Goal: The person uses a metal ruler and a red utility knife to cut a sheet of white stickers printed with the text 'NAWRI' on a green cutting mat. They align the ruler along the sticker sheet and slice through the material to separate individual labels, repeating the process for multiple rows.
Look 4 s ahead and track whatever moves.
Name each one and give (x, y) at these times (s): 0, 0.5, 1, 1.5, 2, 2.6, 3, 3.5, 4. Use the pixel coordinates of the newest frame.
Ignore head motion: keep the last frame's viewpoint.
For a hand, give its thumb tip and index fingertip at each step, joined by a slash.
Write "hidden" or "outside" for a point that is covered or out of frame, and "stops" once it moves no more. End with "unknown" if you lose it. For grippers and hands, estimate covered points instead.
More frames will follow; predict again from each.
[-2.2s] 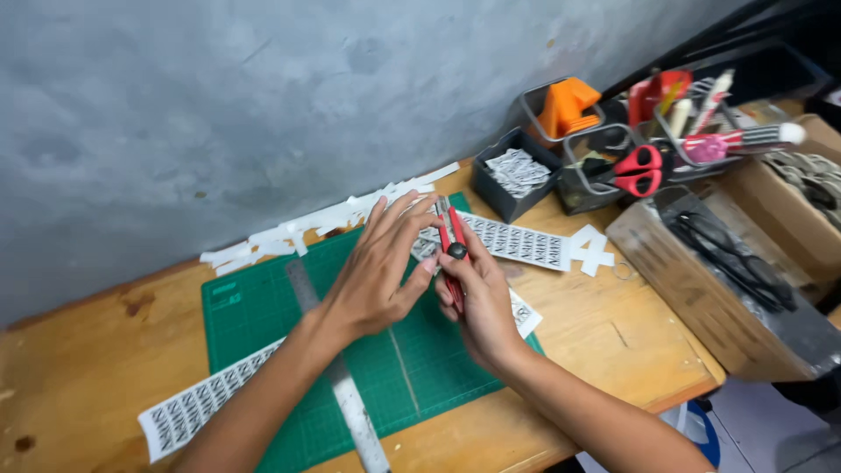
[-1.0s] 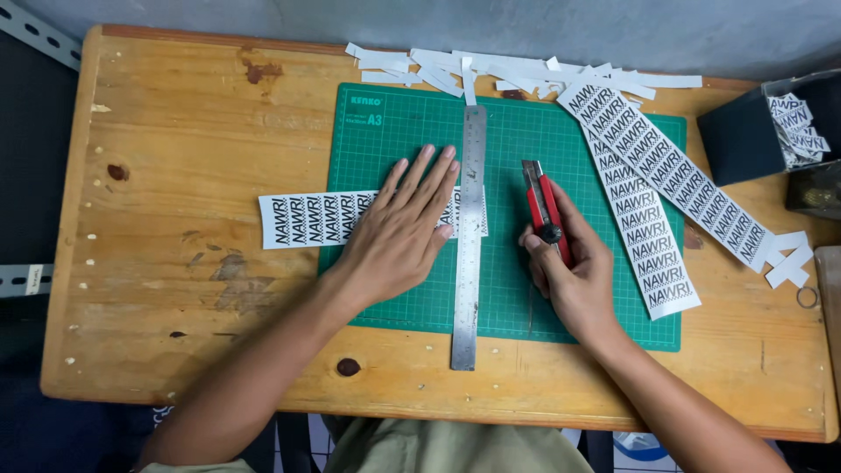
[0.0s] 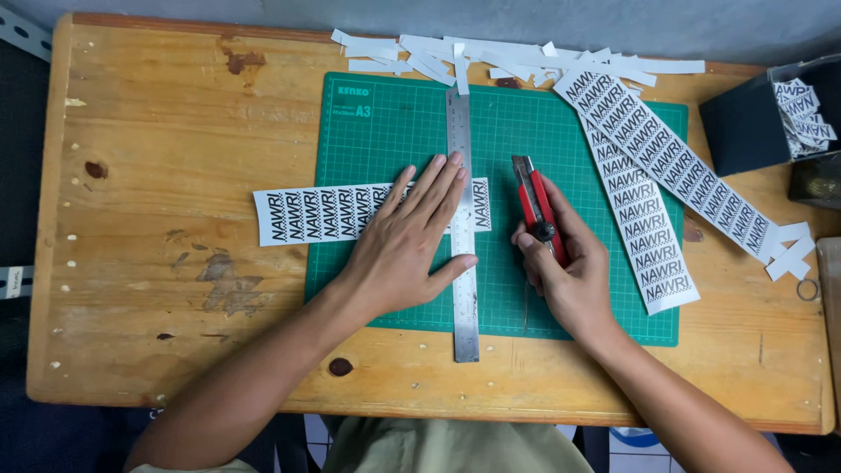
left hand: (479, 259)/(466, 174) (475, 265)/(467, 182) (476, 264)/(468, 180) (475, 264)/(468, 179) (474, 265)/(467, 180) (475, 266)/(466, 181) (475, 266)/(466, 181) (476, 267)/(466, 183) (470, 264)/(465, 198)

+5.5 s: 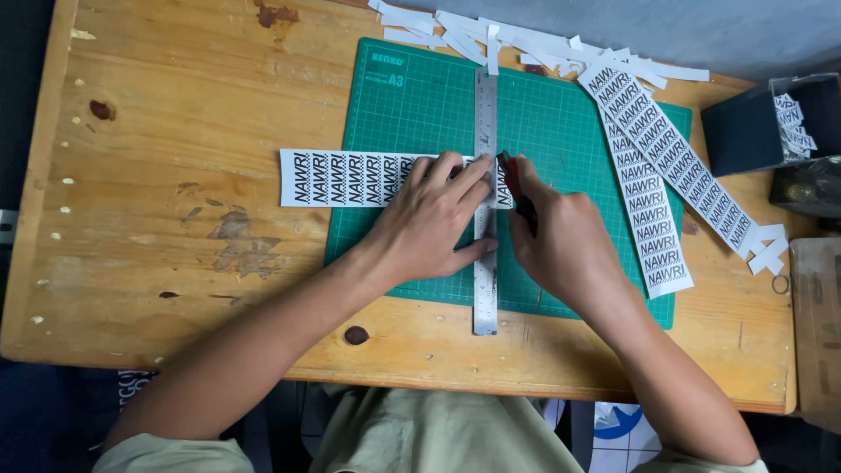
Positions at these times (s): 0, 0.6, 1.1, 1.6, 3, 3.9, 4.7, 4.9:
red utility knife: (519, 194) (515, 221) (539, 251) (551, 240) (774, 217) (726, 202) (566, 161) (560, 166)
NAWRI sticker strip: (394, 180) (394, 181) (384, 181) (397, 177) (430, 174) (430, 174) (401, 174) (407, 172)
single NAWRI label: hidden hidden (521, 192) (527, 188) (830, 156) hidden hidden hidden
left hand: (491, 245)/(481, 190) (493, 243)/(484, 190) (496, 243)/(491, 182) (492, 238)/(532, 193) (711, 168)/(838, 158) (640, 161)/(766, 113) (469, 183)/(494, 135) (507, 225)/(509, 150)
right hand: (513, 218)/(514, 163) (521, 252)/(511, 191) (537, 285)/(537, 228) (544, 258)/(546, 213) (752, 225)/(801, 203) (702, 217)/(755, 182) (551, 183)/(577, 132) (546, 191)/(570, 139)

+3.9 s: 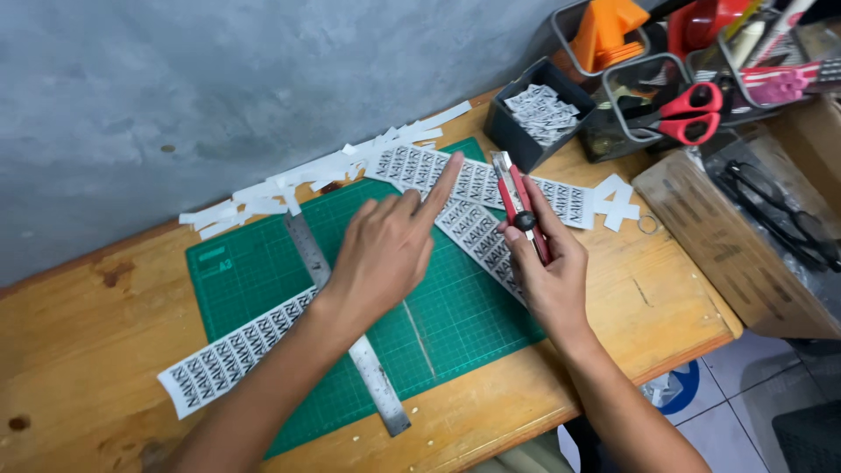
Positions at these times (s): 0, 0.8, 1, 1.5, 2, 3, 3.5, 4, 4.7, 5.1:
red utility knife: (520, 210) (377, 254) (380, 257) (381, 273) (419, 255) (426, 271) (396, 280) (345, 316) (307, 324) (308, 320)
metal ruler: (344, 322) (344, 322) (341, 320) (333, 333) (333, 329) (332, 329) (332, 330) (320, 327) (286, 341) (287, 338)
NAWRI sticker strip: (244, 349) (232, 359) (235, 355) (236, 351) (238, 349) (238, 350) (236, 351) (224, 372) (189, 400) (191, 394)
left hand: (418, 230)/(461, 158) (310, 318)/(309, 270) (359, 333)/(328, 273) (356, 353)/(316, 290) (356, 349)/(316, 285) (357, 349)/(317, 286) (358, 351)/(317, 287) (350, 346)/(286, 295) (263, 355)/(245, 328) (263, 351)/(260, 332)
right hand: (510, 232)/(531, 182) (379, 276)/(369, 229) (383, 280)/(373, 233) (383, 292)/(374, 242) (386, 281)/(404, 271) (401, 310)/(425, 324) (376, 302)/(367, 263) (338, 340)/(317, 301) (295, 343)/(289, 314) (296, 341)/(288, 311)

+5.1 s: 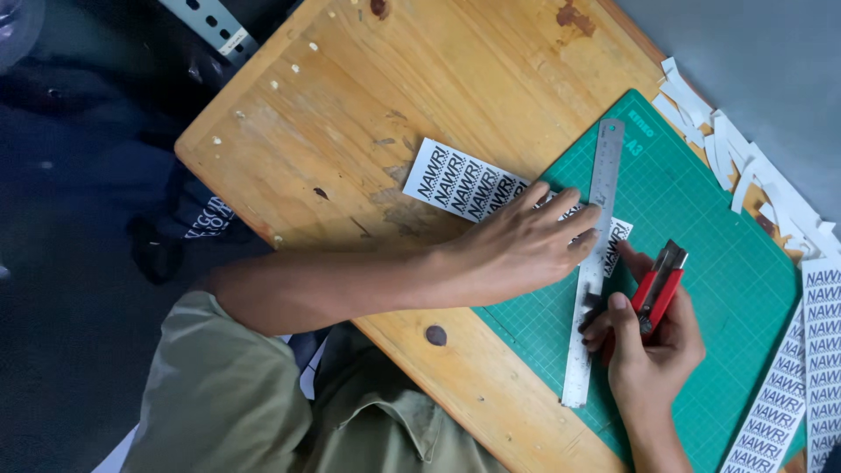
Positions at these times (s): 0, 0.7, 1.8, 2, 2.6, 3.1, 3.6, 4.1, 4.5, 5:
red utility knife: (652, 297) (747, 368) (688, 361) (687, 358) (754, 372) (746, 371) (752, 375) (755, 375) (728, 365) (709, 345)
metal ruler: (593, 263) (626, 291) (671, 318) (674, 316) (675, 314) (676, 313) (679, 315) (681, 317) (677, 315) (669, 314)
NAWRI sticker strip: (514, 200) (560, 224) (618, 252) (619, 251) (617, 252) (618, 253) (621, 253) (625, 256) (621, 255) (606, 249)
left hand: (560, 238)/(587, 231) (603, 278)/(637, 271) (647, 353)/(701, 294) (642, 363)/(708, 292) (643, 360)/(708, 291) (646, 362)/(709, 290) (647, 364)/(711, 294) (652, 368)/(715, 305) (652, 369)/(695, 307) (638, 360)/(683, 307)
right hand: (619, 291)/(635, 259) (713, 353)/(739, 325) (662, 370)/(698, 335) (663, 367)/(695, 332) (726, 360)/(756, 329) (718, 359)/(756, 327) (728, 362)/(766, 331) (731, 362)/(769, 332) (719, 361)/(756, 326) (687, 344)/(728, 314)

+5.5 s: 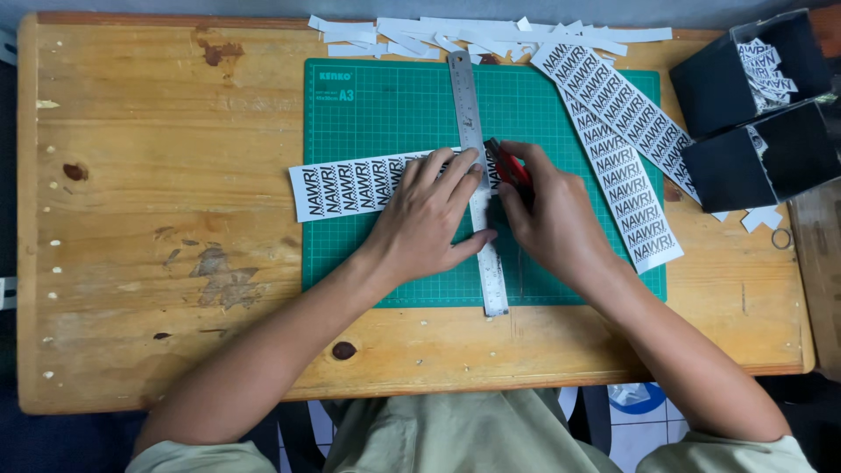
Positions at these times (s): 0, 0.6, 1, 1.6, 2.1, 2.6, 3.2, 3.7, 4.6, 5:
red utility knife: (514, 176) (507, 181) (511, 219) (519, 228) (550, 137) (525, 175) (524, 195) (521, 199) (514, 184) (510, 192)
right hand: (500, 187)/(502, 140) (499, 190)/(491, 153) (507, 232)/(495, 195) (518, 246)/(508, 209) (545, 152)/(543, 123) (521, 189)/(520, 144) (518, 210)/(515, 172) (516, 213)/(512, 174) (508, 196)/(507, 157) (507, 206)/(505, 169)

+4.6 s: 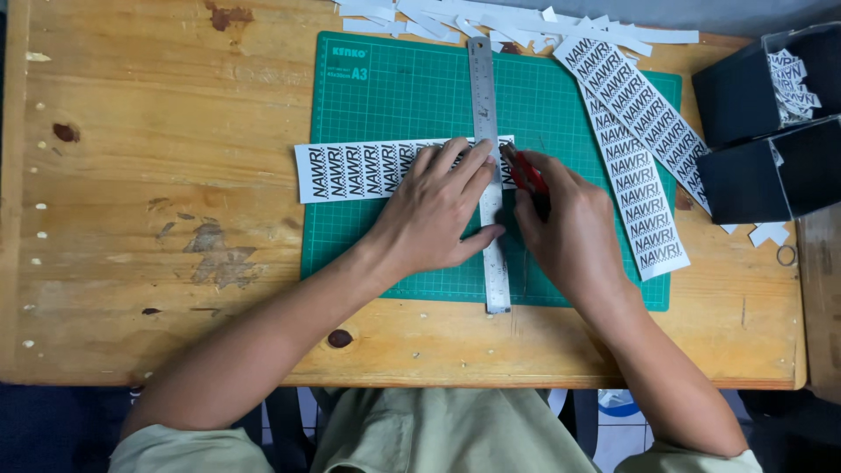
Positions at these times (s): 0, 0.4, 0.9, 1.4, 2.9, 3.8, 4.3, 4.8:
red utility knife: (528, 180) (524, 188) (526, 194) (526, 197) (522, 167) (517, 187) (538, 222) (537, 123)
right hand: (521, 192)/(523, 151) (518, 202)/(520, 164) (522, 209)/(523, 171) (523, 213)/(523, 176) (518, 184)/(518, 145) (517, 203)/(509, 169) (535, 237)/(525, 199) (516, 145)/(538, 117)

